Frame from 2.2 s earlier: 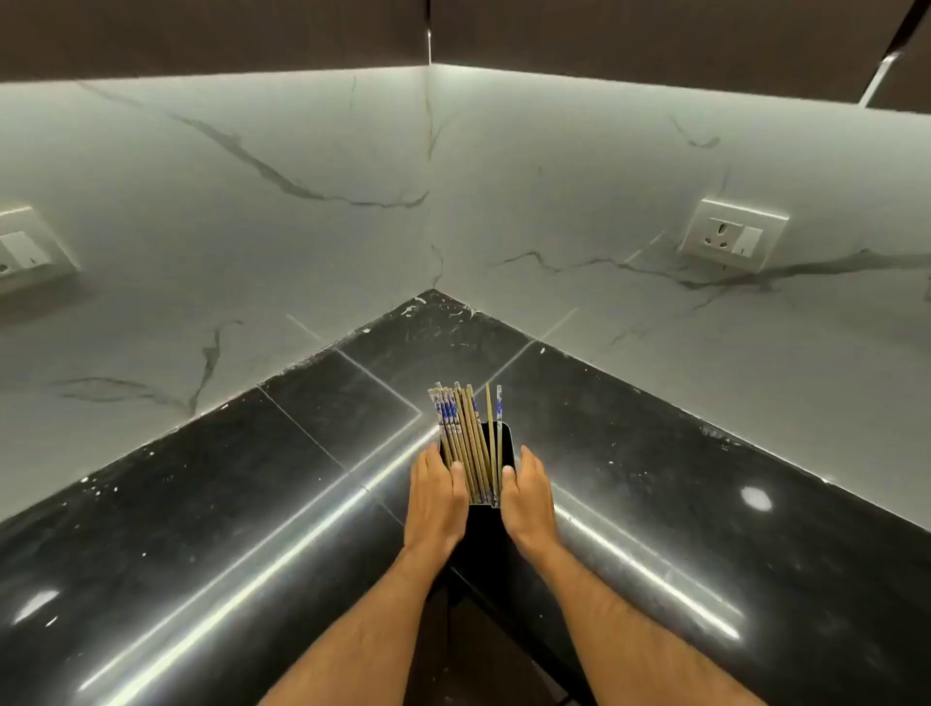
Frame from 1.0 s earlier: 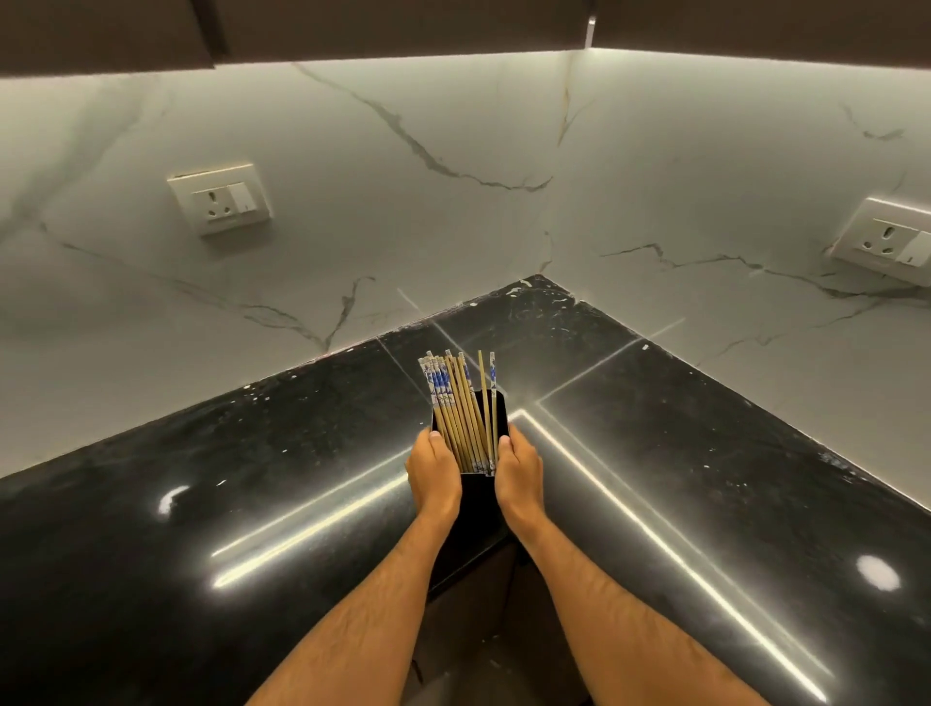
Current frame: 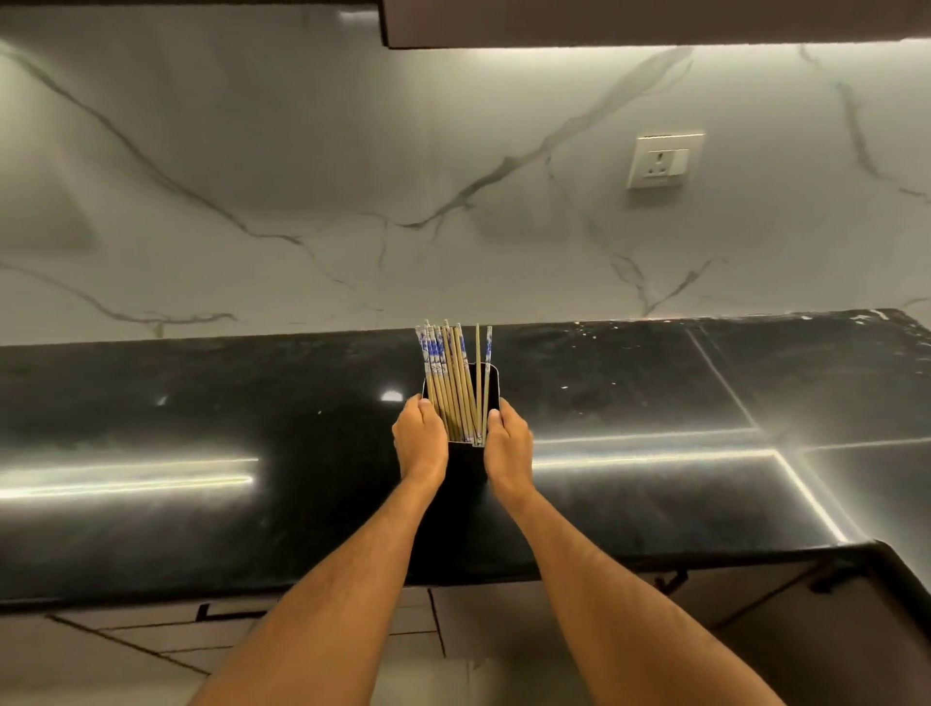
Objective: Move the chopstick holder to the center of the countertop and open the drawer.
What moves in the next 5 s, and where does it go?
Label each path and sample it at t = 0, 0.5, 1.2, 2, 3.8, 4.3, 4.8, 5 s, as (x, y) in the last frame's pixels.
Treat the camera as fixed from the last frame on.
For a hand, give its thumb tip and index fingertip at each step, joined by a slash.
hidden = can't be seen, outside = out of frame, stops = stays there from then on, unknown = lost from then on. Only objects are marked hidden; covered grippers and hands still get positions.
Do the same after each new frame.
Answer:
black chopstick holder: (464, 422) (321, 435) (239, 459) stops
brown drawer with white interior: (313, 604) (313, 604) (313, 604) (313, 604) (316, 601) (318, 598) (311, 635) (305, 651)
left hand: (421, 399)/(442, 412) (271, 415)/(296, 423) (198, 437)/(219, 432) (189, 444)/(184, 428) (240, 635)/(254, 617) outside outside outside
right hand: (500, 410)/(477, 412) (352, 418)/(335, 419) (266, 439)/(245, 439) (261, 445)/(288, 429) (245, 635)/(252, 627) outside outside outside

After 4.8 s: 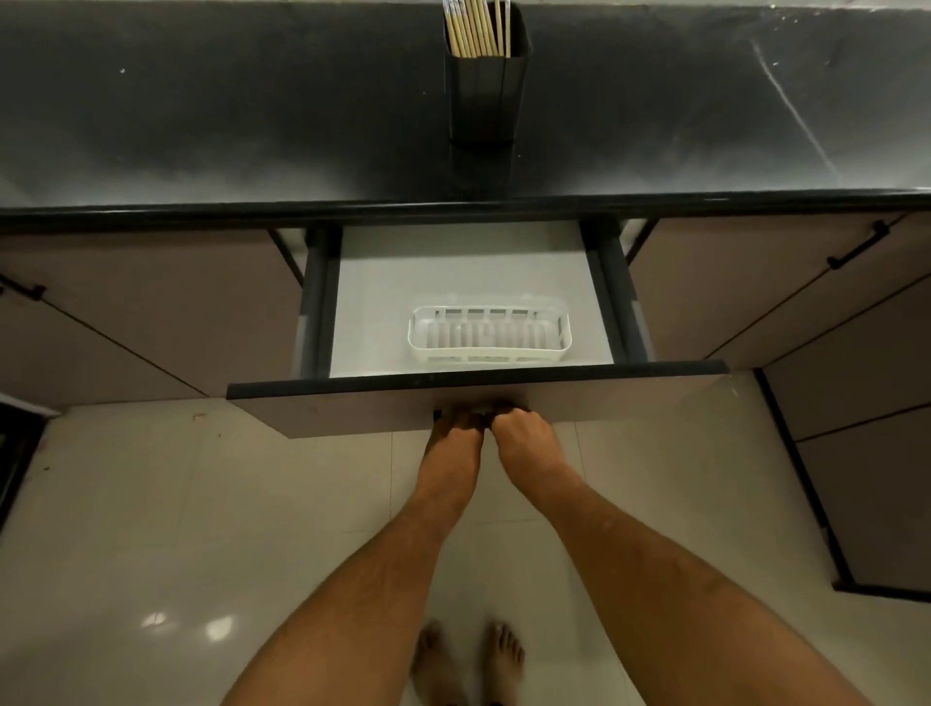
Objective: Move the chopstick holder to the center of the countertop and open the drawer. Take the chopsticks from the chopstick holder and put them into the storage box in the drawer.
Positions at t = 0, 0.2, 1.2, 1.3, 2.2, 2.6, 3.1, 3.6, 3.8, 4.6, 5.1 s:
brown drawer with white interior: (470, 335) (469, 345) (471, 360) (470, 360) (480, 357) stops
white slotted storage box: (489, 333) (489, 333) (489, 333) (489, 333) (499, 422) (496, 418) (496, 415) (496, 415) hidden hidden hidden
left hand: (485, 438)/(482, 430) (492, 481)/(487, 473) (507, 566)/(506, 554) (516, 551)/(518, 553) (424, 399)/(404, 396) (415, 405)/(417, 416) (417, 357)/(416, 362) (448, 60)/(431, 52) outside (449, 4)/outside outside
right hand: (497, 431)/(492, 424) (501, 474)/(497, 468) (510, 553)/(512, 551) (523, 535)/(526, 542) (578, 411)/(586, 404) (572, 409)/(572, 400) (567, 361)/(589, 343) (552, 81)/(580, 44) outside (461, 8)/outside (457, 0)/outside

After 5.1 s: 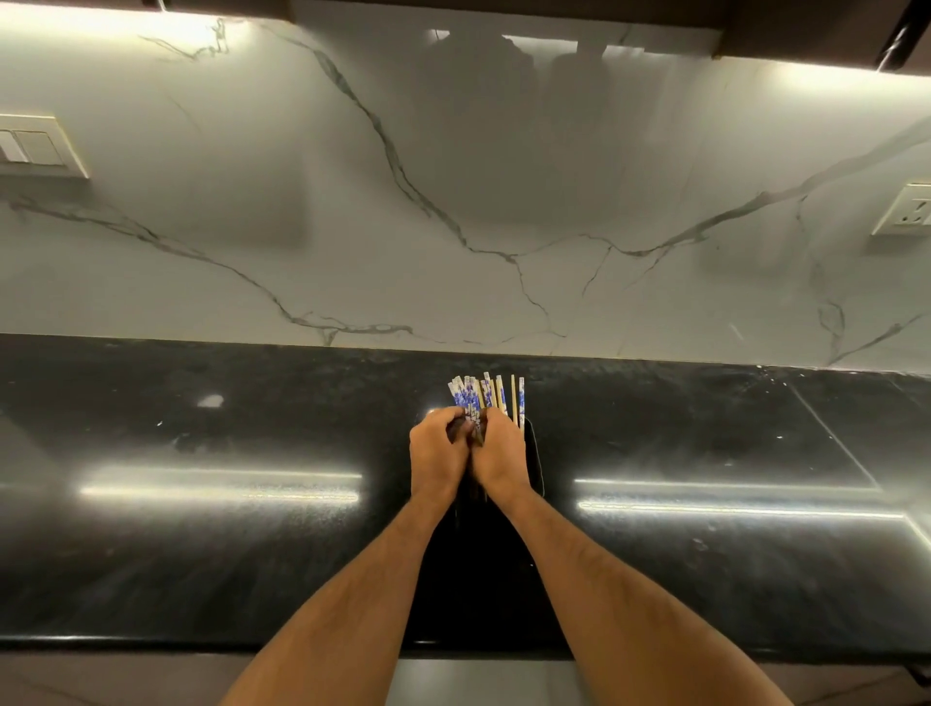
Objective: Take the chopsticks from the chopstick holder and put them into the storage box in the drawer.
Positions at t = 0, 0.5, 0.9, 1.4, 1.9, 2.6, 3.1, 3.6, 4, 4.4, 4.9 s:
bunch of blue-patterned wooden chopsticks: (473, 435) (475, 439) (475, 435) (511, 389) (536, 460) (543, 510) (551, 520) (531, 528) (519, 587) outside outside
left hand: (463, 425)/(463, 411) (462, 431)/(459, 414) (462, 429)/(458, 409) (511, 422)/(521, 433) (544, 499)/(551, 507) (540, 531)/(558, 540) (553, 548)/(565, 553) (495, 550)/(497, 553) (490, 613)/(493, 584) outside outside
right hand: (473, 426)/(473, 421) (473, 432)/(466, 435) (469, 432)/(468, 427) (516, 357)/(511, 342) (534, 411)/(573, 325) (545, 451)/(568, 377) (557, 459)/(574, 386) (549, 526)/(532, 452) (544, 607)/(533, 588) outside outside

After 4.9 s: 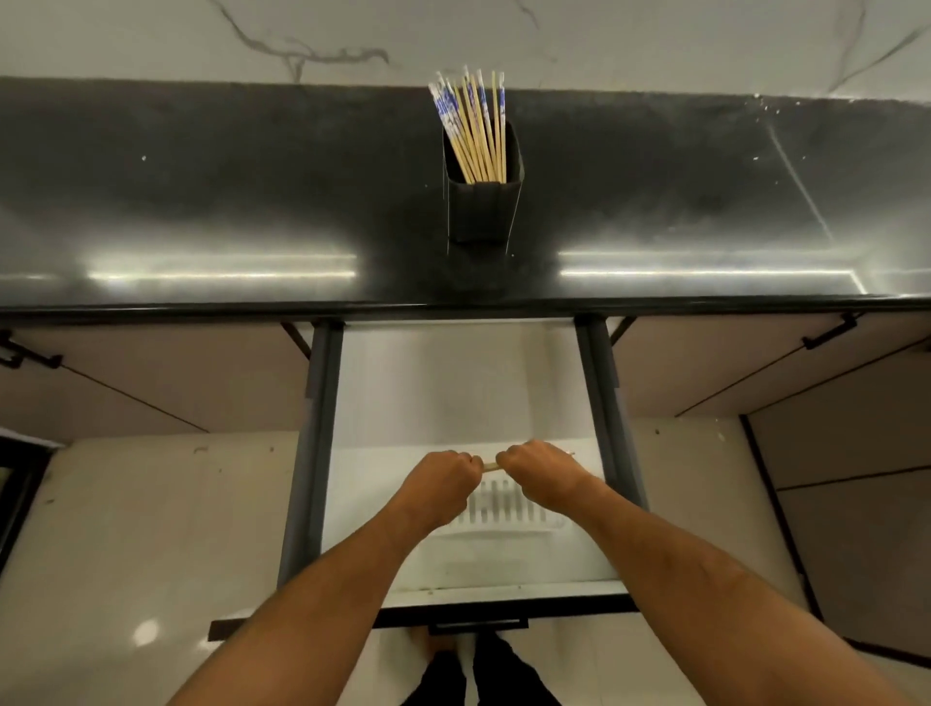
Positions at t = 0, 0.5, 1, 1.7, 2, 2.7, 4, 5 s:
bunch of blue-patterned wooden chopsticks: (490, 466) (484, 488) (483, 491) (483, 494) (478, 491) (478, 491) (476, 503) (477, 516)
left hand: (451, 476)/(464, 472) (444, 505)/(462, 482) (453, 507)/(466, 485) (447, 489)/(454, 478) (407, 458)/(401, 453) (395, 466)/(402, 482) (464, 506)/(456, 495) (459, 504)/(457, 498)
right hand: (524, 466)/(511, 465) (516, 490)/(502, 487) (513, 499)/(499, 489) (519, 498)/(513, 485) (556, 446)/(553, 455) (554, 453)/(545, 484) (480, 534)/(491, 494) (481, 533)/(489, 496)

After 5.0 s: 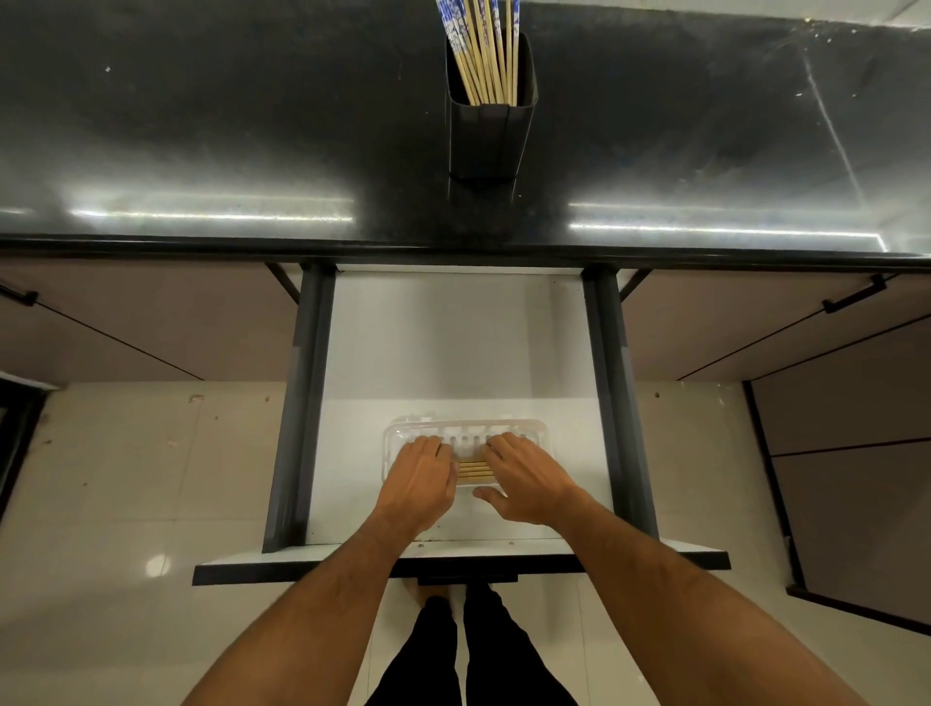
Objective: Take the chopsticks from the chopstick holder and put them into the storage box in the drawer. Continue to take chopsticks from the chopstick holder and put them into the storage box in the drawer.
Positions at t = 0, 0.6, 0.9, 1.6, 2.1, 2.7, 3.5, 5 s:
bunch of blue-patterned wooden chopsticks: hidden hidden hidden hidden (460, 29) (462, 26) (463, 36) (535, 26)
left hand: (452, 459)/(450, 454) (451, 359)/(438, 328) (469, 186)/(448, 147) (486, 21)/(465, 11) (456, 19)/(454, 34) (456, 15)/(468, 13) (449, 28)/(450, 13) (532, 20)/(557, 47)
right hand: (473, 488)/(484, 452) (487, 375)/(505, 328) (512, 200)/(538, 144) (486, 34)/(494, 0) (460, 44)/(465, 13) (454, 30)/(462, 2) (455, 25)/(455, 25) outside

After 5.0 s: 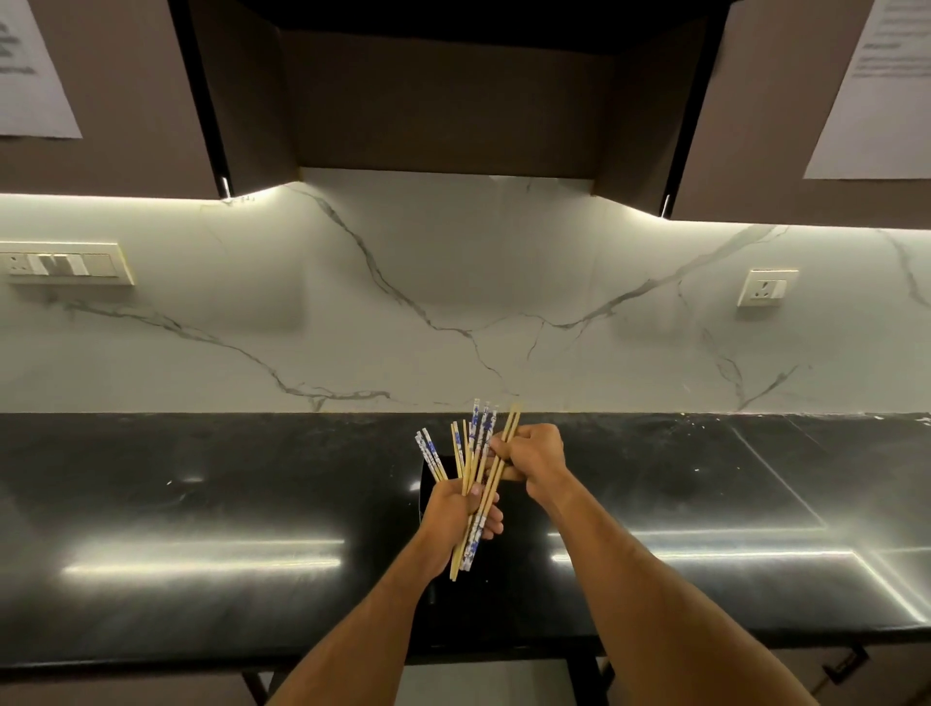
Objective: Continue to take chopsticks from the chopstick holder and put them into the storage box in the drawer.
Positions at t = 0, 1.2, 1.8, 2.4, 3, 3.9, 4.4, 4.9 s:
bunch of blue-patterned wooden chopsticks: (477, 491) (449, 479) (463, 514) (458, 527) (465, 544) (468, 684) outside outside
left hand: (474, 489)/(494, 502) (461, 474)/(480, 476) (475, 520)/(480, 522) (474, 527)/(483, 529) (461, 550)/(465, 550) (428, 699)/(440, 682) outside outside
right hand: (497, 445)/(495, 446) (475, 519)/(437, 498) (512, 393)/(505, 409) (499, 414)/(480, 437) (489, 547)/(483, 543) (498, 690)/(489, 677) outside outside

